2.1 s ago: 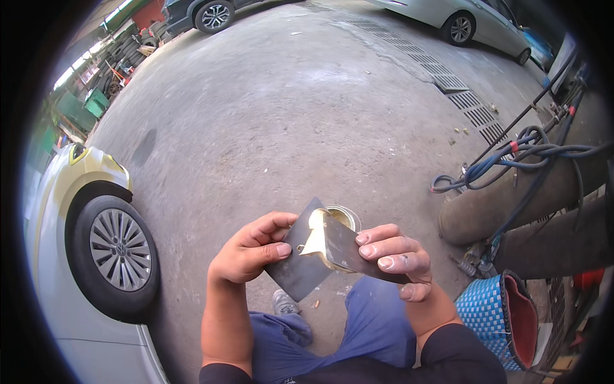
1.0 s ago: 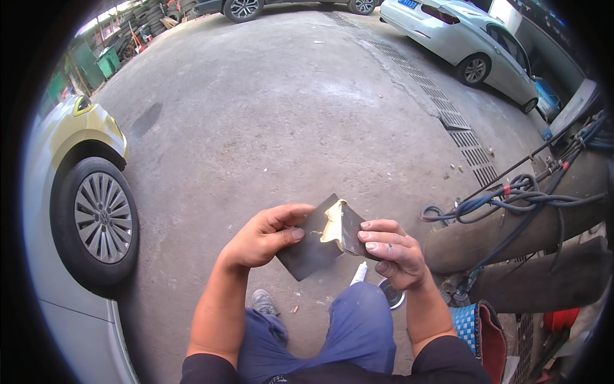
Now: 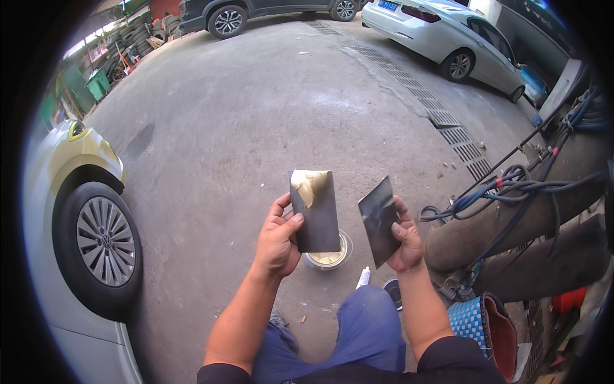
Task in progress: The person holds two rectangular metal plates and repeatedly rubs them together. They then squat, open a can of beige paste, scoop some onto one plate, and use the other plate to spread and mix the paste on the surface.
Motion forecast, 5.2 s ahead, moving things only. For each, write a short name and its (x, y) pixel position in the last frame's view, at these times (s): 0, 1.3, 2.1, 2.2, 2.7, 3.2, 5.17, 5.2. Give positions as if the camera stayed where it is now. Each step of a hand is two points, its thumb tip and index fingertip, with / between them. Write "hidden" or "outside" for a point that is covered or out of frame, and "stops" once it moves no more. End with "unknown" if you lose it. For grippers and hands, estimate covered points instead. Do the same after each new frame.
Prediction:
dark rectangular metal plate: (315, 211) (316, 205) (319, 226) (309, 212) (312, 205) (302, 200) (312, 214) (308, 211)
gray rectangular metal plate: (380, 221) (351, 220) (367, 214) (371, 196) (349, 230) (337, 228) (361, 222) (366, 223)
left hand: (301, 215)/(298, 191) (312, 229)/(316, 201) (298, 227)/(303, 200) (298, 219)/(298, 194) (305, 215)/(296, 194) (295, 213)/(286, 191) (300, 218)/(295, 194) (297, 216)/(292, 192)
right hand: (394, 230)/(391, 196) (363, 216)/(365, 179) (373, 222)/(358, 194) (382, 210)/(371, 182) (355, 226)/(347, 200) (348, 238)/(342, 206) (369, 223)/(368, 197) (373, 225)/(373, 197)

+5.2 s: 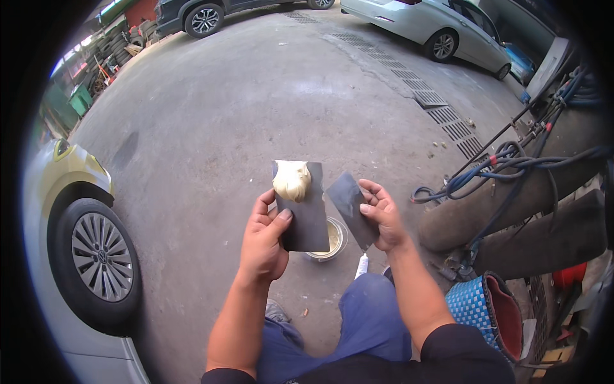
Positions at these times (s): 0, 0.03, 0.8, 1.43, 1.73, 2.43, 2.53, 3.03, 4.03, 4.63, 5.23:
dark rectangular metal plate: (301, 206) (297, 204) (301, 214) (310, 236) (305, 212) (303, 206) (301, 202) (315, 213) (303, 214) (332, 235) (280, 225)
gray rectangular metal plate: (353, 210) (359, 211) (342, 203) (346, 210) (364, 194) (371, 226) (357, 233) (353, 207) (365, 235) (353, 205) (299, 217)
left hand: (289, 213)/(282, 187) (285, 211)/(278, 185) (302, 226)/(307, 198) (297, 234)/(305, 210) (291, 220)/(294, 194) (295, 218)/(290, 190) (296, 219)/(290, 190) (311, 231)/(319, 206) (294, 219)/(298, 198) (318, 239)/(322, 214) (266, 229)/(267, 209)
right hand: (362, 211)/(359, 184) (366, 212)/(364, 183) (358, 200)/(357, 161) (371, 229)/(343, 212) (382, 215)/(372, 188) (381, 225)/(379, 194) (372, 231)/(371, 199) (366, 202)/(364, 169) (380, 238)/(373, 200) (364, 211)/(372, 186) (405, 265)/(411, 261)

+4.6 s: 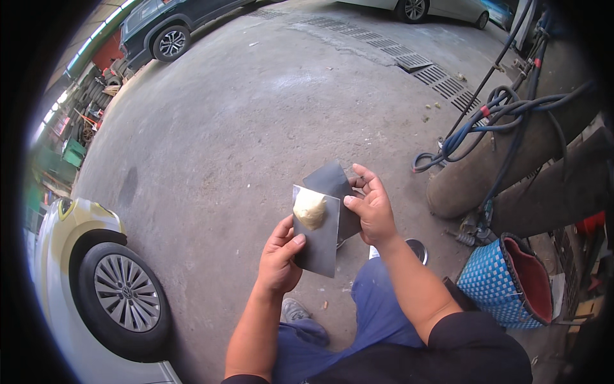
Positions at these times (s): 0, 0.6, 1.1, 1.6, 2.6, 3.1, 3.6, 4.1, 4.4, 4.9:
dark rectangular metal plate: (316, 230) (268, 229) (247, 245) (245, 249) (232, 257) (242, 253) (255, 239) (259, 238) stops
gray rectangular metal plate: (335, 194) (286, 217) (261, 231) (255, 230) (242, 236) (228, 221) (237, 211) (240, 211) stops
round metal can lid: (415, 252) (415, 252) (411, 255) (403, 224) (326, 224) stops
white hardener tube: (373, 252) (373, 252) (373, 252) (373, 252) (373, 252) (376, 237) (303, 236) (281, 247) (275, 248) (273, 250)
left hand: (301, 238)/(303, 211) (254, 237)/(252, 216) (234, 252)/(232, 234) (235, 256)/(230, 238) (223, 264)/(219, 249) (235, 259)/(230, 244) (248, 244)/(245, 229) (251, 243)/(247, 230) stops
right hand: (347, 199)/(353, 169) (419, 239)/(424, 234) (419, 268)/(429, 265) (411, 231)/(417, 217) (372, 237)/(379, 225) (374, 235)/(388, 219) (302, 234)/(306, 208) (275, 238)/(280, 214) (271, 238)/(275, 212) (269, 238)/(271, 216)

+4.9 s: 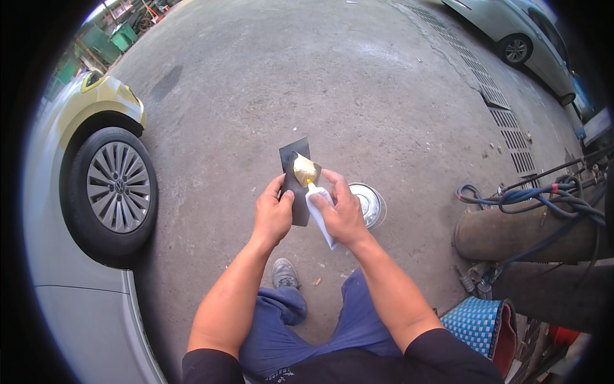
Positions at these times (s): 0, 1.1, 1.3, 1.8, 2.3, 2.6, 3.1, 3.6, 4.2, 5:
dark rectangular metal plate: (298, 192) (305, 183) (315, 185) (287, 310) hidden hidden hidden hidden hidden hidden
gray rectangular metal plate: (294, 152) (294, 147) (303, 145) (266, 227) hidden hidden hidden hidden hidden hidden
white hardener tube: (322, 214) (360, 207) stops
left hand: (289, 191)/(291, 175) (294, 186)/(294, 170) (300, 186)/(303, 170) (261, 320)/(267, 279) unknown
right hand: (314, 197)/(325, 174) (360, 203)/(370, 184) (369, 214)/(378, 199) (380, 354)/(382, 334) outside unknown

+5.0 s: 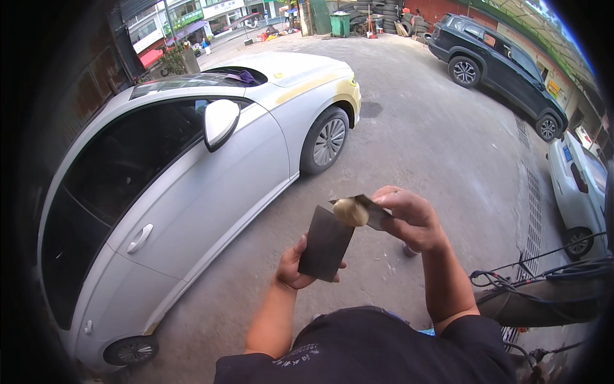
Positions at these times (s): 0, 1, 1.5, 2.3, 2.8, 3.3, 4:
dark rectangular metal plate: (326, 244) (311, 229) (311, 237) (315, 240) (306, 225) (295, 226) (295, 216)
gray rectangular metal plate: (365, 211) (332, 217) (359, 211) (359, 204) (342, 184) (316, 219) (333, 252)
left hand: (300, 235)/(333, 230) (288, 228)/(313, 213) (278, 234)/(315, 218) (290, 233)/(321, 227) (282, 225)/(311, 213) (277, 226)/(297, 214) (273, 230)/(294, 203)
right hand: (382, 226)/(371, 207) (352, 238)/(329, 222) (376, 224)/(363, 206) (371, 219)/(361, 198) (349, 206)/(334, 189) (335, 234)/(315, 219) (343, 242)/(334, 224)

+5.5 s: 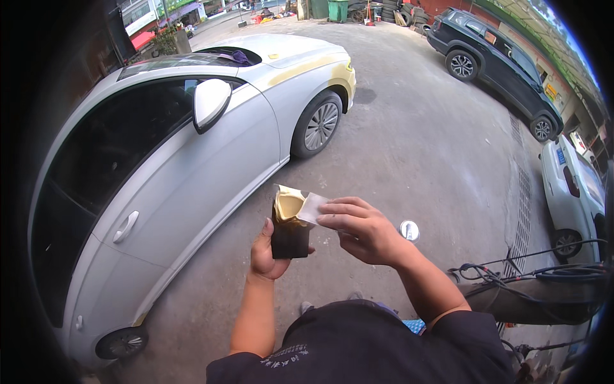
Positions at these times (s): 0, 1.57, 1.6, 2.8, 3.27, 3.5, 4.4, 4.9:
dark rectangular metal plate: (291, 225) (303, 216) (299, 216) (298, 208) (296, 243) (312, 239) (298, 220) (303, 221)
gray rectangular metal plate: (316, 210) (310, 193) (309, 203) (336, 231) (327, 235) (332, 202) (347, 238) (348, 226)
left hand: (266, 220)/(294, 205) (285, 217)/(305, 199) (285, 216)/(301, 197) (277, 215)/(300, 191) (271, 226)/(312, 219) (278, 224)/(318, 218) (269, 221)/(297, 199) (275, 223)/(300, 201)
right hand: (340, 232)/(315, 217) (337, 220)/(319, 202) (334, 228)/(316, 211) (345, 223)/(337, 206) (369, 248)/(341, 251) (367, 225)/(343, 216) (358, 231)/(348, 210) (357, 223)/(345, 204)

